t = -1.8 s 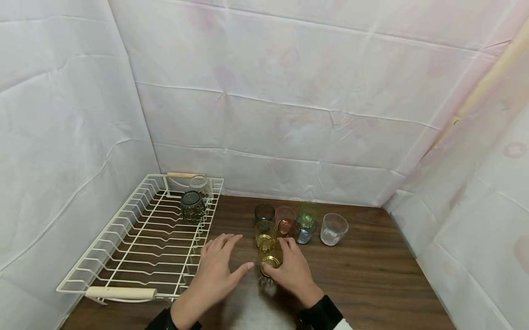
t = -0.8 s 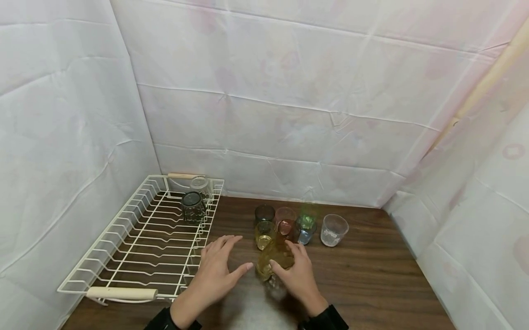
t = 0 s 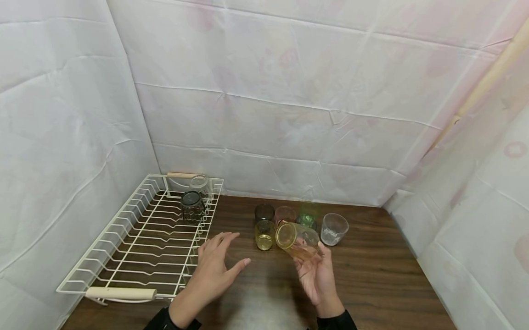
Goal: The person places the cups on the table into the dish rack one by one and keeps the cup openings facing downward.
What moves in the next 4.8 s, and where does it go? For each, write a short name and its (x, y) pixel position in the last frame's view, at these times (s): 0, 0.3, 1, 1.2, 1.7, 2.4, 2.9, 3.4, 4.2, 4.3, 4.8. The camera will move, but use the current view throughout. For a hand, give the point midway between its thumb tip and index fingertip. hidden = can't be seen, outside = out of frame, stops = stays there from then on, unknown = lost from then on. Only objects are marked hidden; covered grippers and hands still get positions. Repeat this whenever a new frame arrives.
large yellow glass: (297, 240) (300, 239) (299, 241) (298, 241) (296, 243) (287, 245) (284, 248) (282, 248) (264, 243) (259, 242) (219, 226)
left hand: (242, 249) (243, 250) (246, 252) (246, 252) (267, 246) (281, 246) (280, 248) (279, 247) (263, 242) (258, 242) (214, 223)
right hand: (310, 244) (311, 240) (308, 242) (307, 241) (304, 243) (294, 246) (291, 250) (288, 249) (283, 247) (285, 244) (299, 240)

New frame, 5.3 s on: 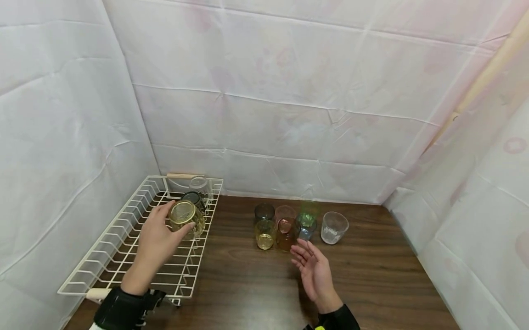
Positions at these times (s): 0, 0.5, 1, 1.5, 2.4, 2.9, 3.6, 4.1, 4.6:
large yellow glass: (187, 219) (182, 223) stops
left hand: (180, 214) (176, 219) (176, 231) (178, 224) (179, 223) (178, 222) (179, 222) (178, 220) (191, 217)

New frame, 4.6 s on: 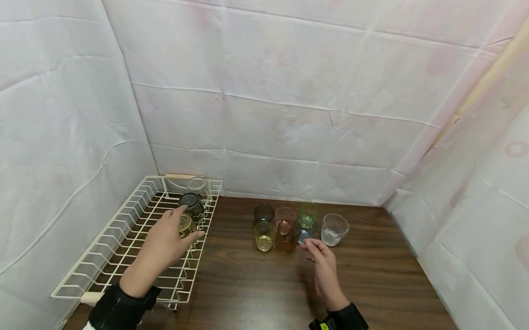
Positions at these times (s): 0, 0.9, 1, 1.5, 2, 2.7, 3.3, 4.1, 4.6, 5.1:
brown glass: (286, 237) (286, 237) (286, 237) (285, 235) (285, 235) (285, 236) (286, 235) (290, 242) (296, 247) (297, 246)
left hand: (190, 220) (202, 251) (202, 254) (202, 256) (201, 258) (200, 259) (198, 261) (203, 258) (206, 261) (213, 264)
right hand: (305, 242) (288, 230) (285, 229) (280, 231) (280, 232) (280, 231) (282, 230) (302, 231) (308, 244) (309, 245)

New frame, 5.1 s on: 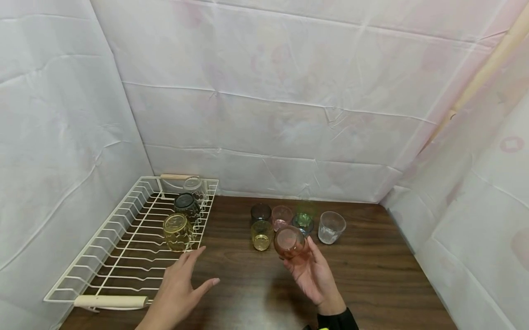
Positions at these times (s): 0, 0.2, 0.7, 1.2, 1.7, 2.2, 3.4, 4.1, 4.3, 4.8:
brown glass: (293, 245) (292, 245) (289, 245) (277, 251) (274, 253) (272, 254) (227, 249) (173, 246) (169, 245) (160, 248)
left hand: (208, 265) (211, 266) (225, 265) (255, 261) (277, 251) (275, 252) (226, 245) (170, 243) (166, 242) (157, 241)
right hand: (305, 244) (302, 242) (298, 242) (286, 248) (287, 253) (282, 251) (278, 253) (289, 246) (293, 246) (300, 247)

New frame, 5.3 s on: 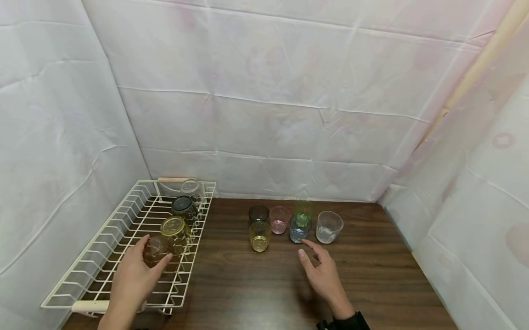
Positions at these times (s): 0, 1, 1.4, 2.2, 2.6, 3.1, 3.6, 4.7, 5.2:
left hand: (154, 247) (161, 251) (163, 250) (163, 250) (163, 250) (163, 247) (196, 248) (221, 257) (219, 258)
right hand: (301, 247) (302, 248) (299, 249) (298, 249) (297, 248) (292, 245) (276, 239) (253, 234) (256, 234)

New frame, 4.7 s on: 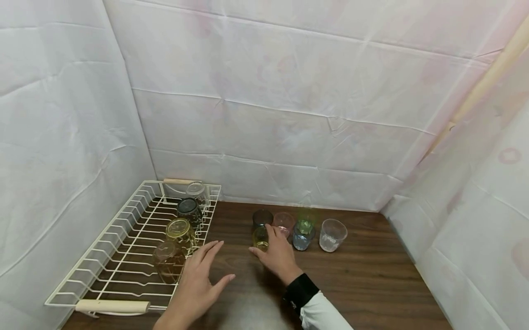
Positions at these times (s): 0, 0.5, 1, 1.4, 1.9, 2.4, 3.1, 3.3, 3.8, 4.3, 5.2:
small pale yellow glass: (261, 238) (262, 239) (265, 240) (269, 240) (268, 239) (268, 238) (273, 242) (272, 244) (271, 247) (268, 249) (216, 252)
left hand: (227, 261) (224, 261) (223, 263) (225, 264) (229, 263) (238, 262) (261, 251) (264, 247) (268, 245) (266, 245) (210, 249)
right hand: (257, 238) (260, 239) (262, 240) (267, 237) (272, 233) (271, 234) (278, 236) (276, 237) (275, 241) (271, 243) (284, 241)

